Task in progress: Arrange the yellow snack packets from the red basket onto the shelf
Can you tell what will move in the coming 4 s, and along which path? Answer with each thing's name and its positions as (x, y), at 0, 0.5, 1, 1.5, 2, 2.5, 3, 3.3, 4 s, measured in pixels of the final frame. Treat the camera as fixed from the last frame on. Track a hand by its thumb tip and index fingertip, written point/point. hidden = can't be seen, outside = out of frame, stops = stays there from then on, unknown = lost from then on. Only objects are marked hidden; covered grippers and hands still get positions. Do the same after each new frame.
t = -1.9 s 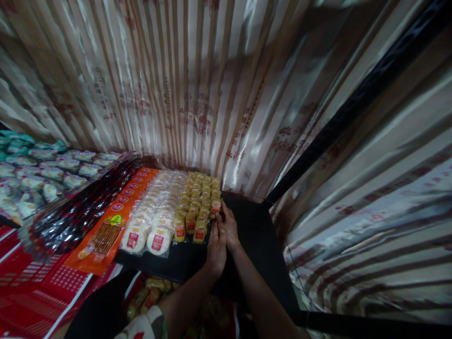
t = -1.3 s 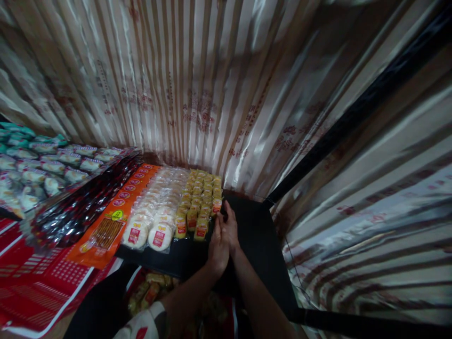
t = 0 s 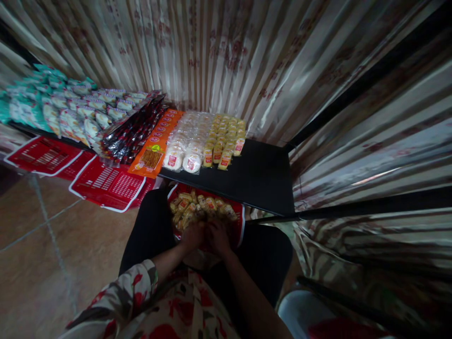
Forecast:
yellow snack packet: hidden hidden hidden (231, 205) (247, 181) (246, 162) (241, 153) stops
left hand: (202, 228)/(202, 228) (202, 232)/(206, 221) (209, 225)/(213, 209) (228, 206)/(230, 192) (241, 193)/(246, 186) (248, 175)/(248, 168) (247, 167)/(243, 159) stops
right hand: (210, 233)/(205, 224) (213, 233)/(209, 219) (214, 229)/(212, 220) (230, 213)/(230, 205) (247, 186)/(247, 181) (246, 166)/(246, 163) (242, 156)/(242, 153) stops

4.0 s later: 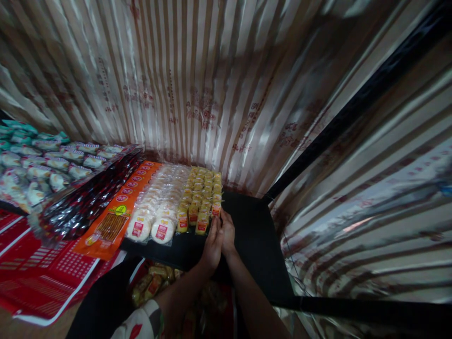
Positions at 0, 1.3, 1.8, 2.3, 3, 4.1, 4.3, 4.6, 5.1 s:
yellow snack packet: hidden hidden hidden (169, 301) (223, 255) (217, 218) stops
left hand: (221, 230)/(218, 218) (143, 296)/(150, 288) (147, 294)/(152, 279) (157, 314)/(163, 303) (215, 279)/(217, 254) (219, 236)/(220, 224) (219, 236)/(219, 224) (219, 237)/(220, 224) (217, 239)/(220, 229)
right hand: (218, 217)/(217, 207) (153, 294)/(149, 290) (155, 294)/(156, 287) (170, 313)/(174, 296) (226, 263)/(227, 248) (220, 223)/(221, 213) (220, 223)/(220, 212) (219, 223)/(220, 211) (219, 231)/(223, 216)

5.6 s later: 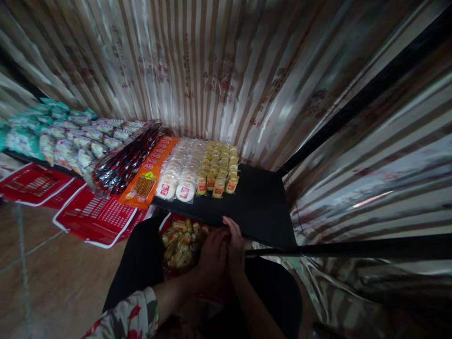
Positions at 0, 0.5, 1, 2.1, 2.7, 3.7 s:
yellow snack packet: hidden hidden hidden (207, 239) (239, 209) (232, 189)
left hand: (224, 242)/(230, 232) (185, 240)/(186, 240) (184, 238)/(184, 236) (206, 242)/(204, 237) (233, 224)/(232, 210) (231, 207)/(232, 197)
right hand: (229, 233)/(223, 220) (194, 248)/(190, 241) (188, 243)/(190, 236) (210, 248)/(210, 238) (239, 216)/(241, 206) (234, 195)/(236, 187)

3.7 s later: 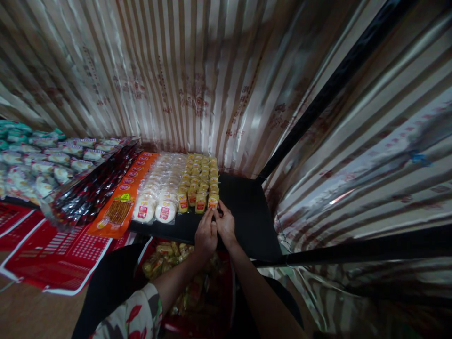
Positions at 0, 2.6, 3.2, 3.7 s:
left hand: (213, 223)/(214, 211) (197, 302)/(196, 297) (194, 299)/(210, 278) (212, 251)/(216, 231)
right hand: (215, 209)/(218, 200) (206, 294)/(199, 281) (202, 300)/(197, 293) (226, 254)/(224, 243)

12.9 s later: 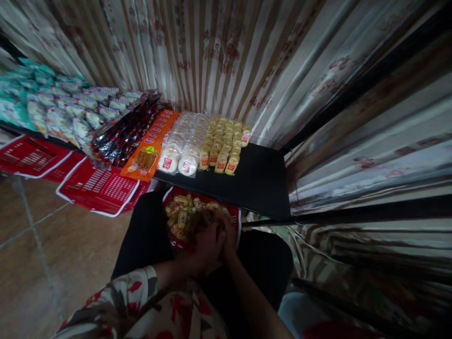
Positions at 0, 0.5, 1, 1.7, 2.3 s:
yellow snack packet: hidden hidden hidden (219, 215) (229, 216)
right hand: (221, 225)/(216, 219) (228, 217)/(227, 210) (230, 219)/(228, 208) (224, 228)/(224, 214) (239, 220)/(235, 214)

